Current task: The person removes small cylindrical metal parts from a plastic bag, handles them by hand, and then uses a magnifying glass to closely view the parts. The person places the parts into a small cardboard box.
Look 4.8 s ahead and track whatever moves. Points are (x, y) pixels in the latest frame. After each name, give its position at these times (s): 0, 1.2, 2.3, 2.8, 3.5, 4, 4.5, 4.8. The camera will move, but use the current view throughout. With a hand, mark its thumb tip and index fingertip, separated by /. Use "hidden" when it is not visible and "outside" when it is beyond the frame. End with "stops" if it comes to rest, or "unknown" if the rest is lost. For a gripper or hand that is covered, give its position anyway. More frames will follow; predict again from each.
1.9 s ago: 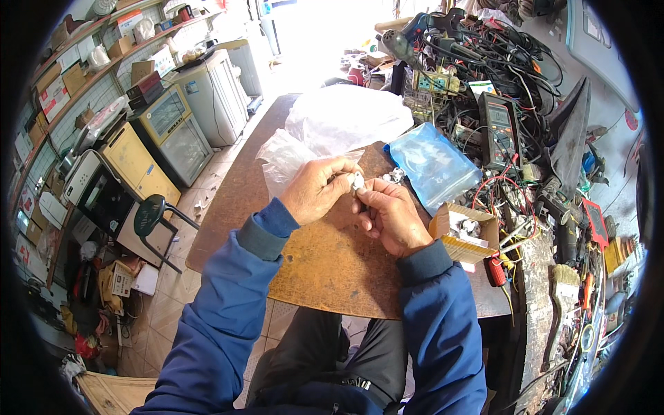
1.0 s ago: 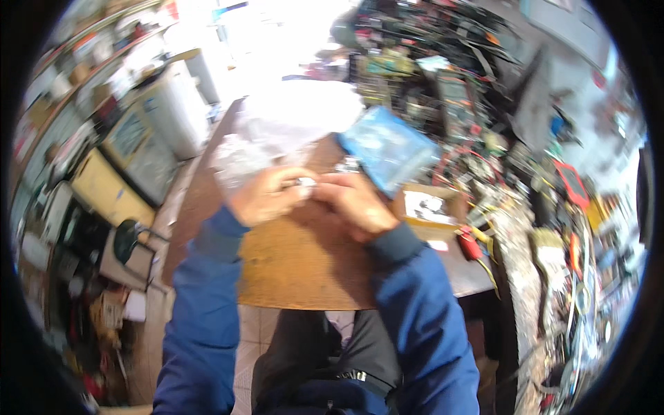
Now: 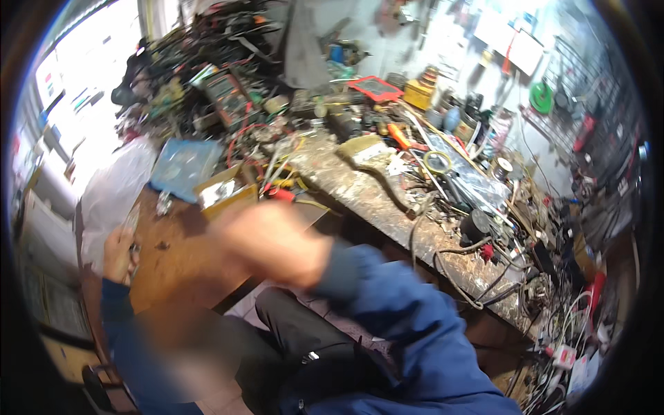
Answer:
small white and metal cylindrical part: hidden (143, 217) (368, 175) hidden hidden hidden hidden hidden
brass-rimmed magnifying glass: (437, 163) (455, 161) (432, 174) (421, 169) (412, 177) stops
left hand: (125, 230)/(129, 244) (128, 220)/(142, 205) (359, 174)/(363, 166) (366, 175)/(369, 169) (374, 177)/(375, 173) stops
right hand: (245, 244)/(241, 238) (455, 171)/(463, 154) (415, 215)/(423, 204) (405, 215)/(417, 196) (399, 225)/(413, 202) (402, 229)/(410, 208) (398, 227)/(413, 203) (397, 227)/(413, 203)

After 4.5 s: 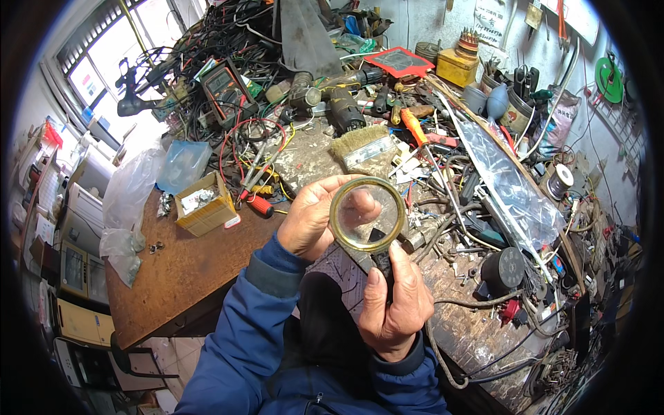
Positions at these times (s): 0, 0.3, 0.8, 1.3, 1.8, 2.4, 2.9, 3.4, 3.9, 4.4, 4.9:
brass-rimmed magnifying glass: (367, 214) (368, 214) (367, 214) (366, 213) (367, 215) (367, 215) (367, 214) (367, 215) (367, 217) (367, 218) (379, 203)
left hand: (350, 188)/(367, 178) (351, 187)/(367, 180) (354, 188)/(366, 176) (367, 197)/(372, 182) (372, 197)/(370, 184) (376, 196)/(381, 183) (375, 198)/(379, 186) (376, 197)/(379, 186) (375, 197)/(379, 186) (375, 198)/(377, 186) (384, 207)/(379, 179)

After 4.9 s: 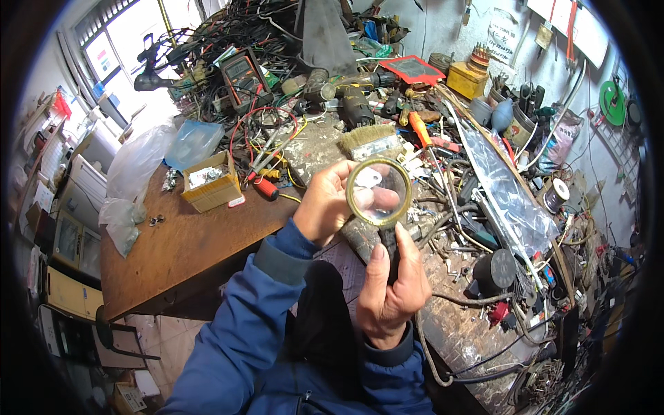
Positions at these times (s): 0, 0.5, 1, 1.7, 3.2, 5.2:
brass-rimmed magnifying glass: (379, 192) (438, 179) (425, 178) (409, 184) (419, 201) hidden
left hand: (383, 198)/(380, 173) (368, 186)/(365, 169) (372, 185)/(367, 168) (378, 198)/(383, 177) (417, 202)/(423, 192) (414, 207)/(421, 198)
right hand: (382, 247)/(401, 222) (415, 234)/(422, 213) (407, 229)/(423, 211) (395, 232)/(413, 215) (429, 254)/(444, 231) unknown

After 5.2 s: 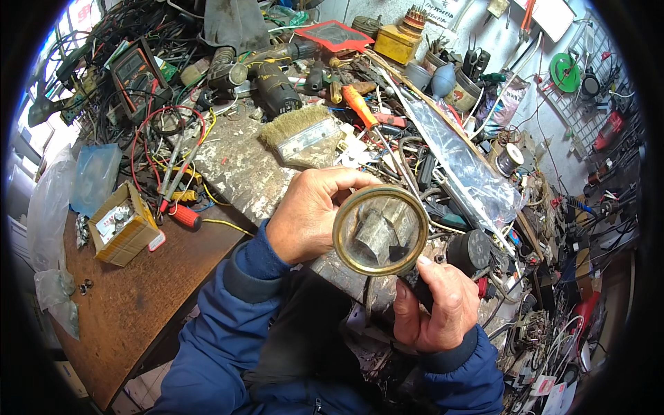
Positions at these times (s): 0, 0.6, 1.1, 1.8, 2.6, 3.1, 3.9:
small white and metal cylindrical part: hidden (380, 213) (387, 238) (379, 237) (365, 199) (371, 204) (372, 207)
brass-rimmed magnifying glass: hidden (327, 263) (311, 269) (315, 256) (387, 240) (381, 258) (380, 258)
left hand: (379, 208)/(381, 192) (376, 232)/(384, 207) (377, 248)/(392, 227) (374, 250)/(386, 229) (378, 212)/(385, 199) (381, 218)/(380, 199) (381, 223)/(381, 202)

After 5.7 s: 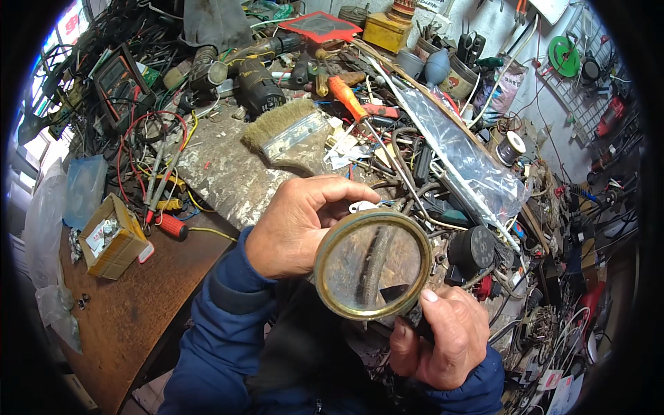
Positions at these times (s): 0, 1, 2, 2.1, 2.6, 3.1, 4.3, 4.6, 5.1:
left hand: (376, 233)/(376, 203) (375, 227)/(380, 188) (374, 229)/(380, 199) stops

